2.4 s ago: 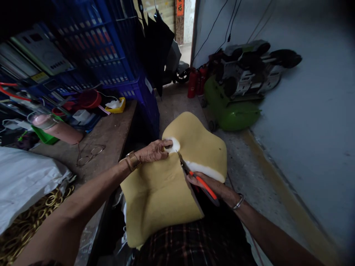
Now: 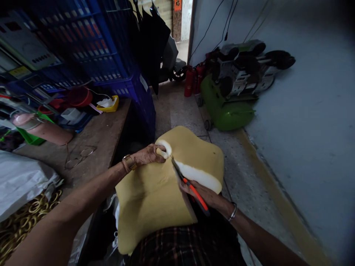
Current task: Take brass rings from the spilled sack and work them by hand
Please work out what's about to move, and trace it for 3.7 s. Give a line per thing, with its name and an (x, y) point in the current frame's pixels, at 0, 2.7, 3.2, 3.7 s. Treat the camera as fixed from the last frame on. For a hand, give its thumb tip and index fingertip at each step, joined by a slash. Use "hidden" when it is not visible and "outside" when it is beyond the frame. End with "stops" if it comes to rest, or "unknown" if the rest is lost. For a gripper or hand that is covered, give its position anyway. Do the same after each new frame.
right hand: (179, 184)/(180, 192) (180, 193)/(179, 188) (176, 189)/(176, 185) (179, 195)/(182, 196)

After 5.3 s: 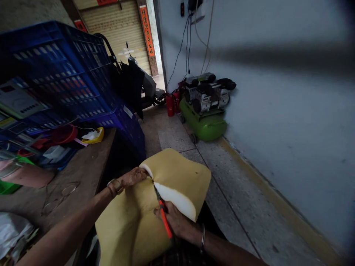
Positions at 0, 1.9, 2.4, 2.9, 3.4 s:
large yellow foam cushion: (145, 207) (149, 214) (148, 215) (147, 215) (146, 213)
orange-handled scissors: (162, 206) (180, 204) (177, 209) (183, 203) (173, 207)
left hand: (148, 176)/(150, 180) (151, 183)/(151, 182) (150, 181)/(152, 178) (148, 180)/(150, 175) (143, 176)/(146, 171)
right hand: (156, 216)/(157, 214) (174, 211)/(171, 208) (172, 217)/(168, 213) (178, 214)/(176, 208) (167, 215)/(163, 208)

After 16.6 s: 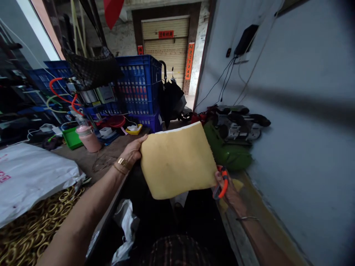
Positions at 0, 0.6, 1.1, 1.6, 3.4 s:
large yellow foam cushion: (177, 161) (173, 197) (170, 188) (167, 192) (166, 194)
orange-handled scissors: (222, 181) (214, 195) (205, 195) (200, 200) (199, 184)
left hand: (150, 135)/(151, 137) (151, 185)/(154, 183) (154, 179)/(150, 177) unknown
right hand: (216, 172)/(214, 167) (204, 190)/(200, 188) (195, 190)/(192, 191) (190, 195)/(188, 199) (195, 181)/(200, 179)

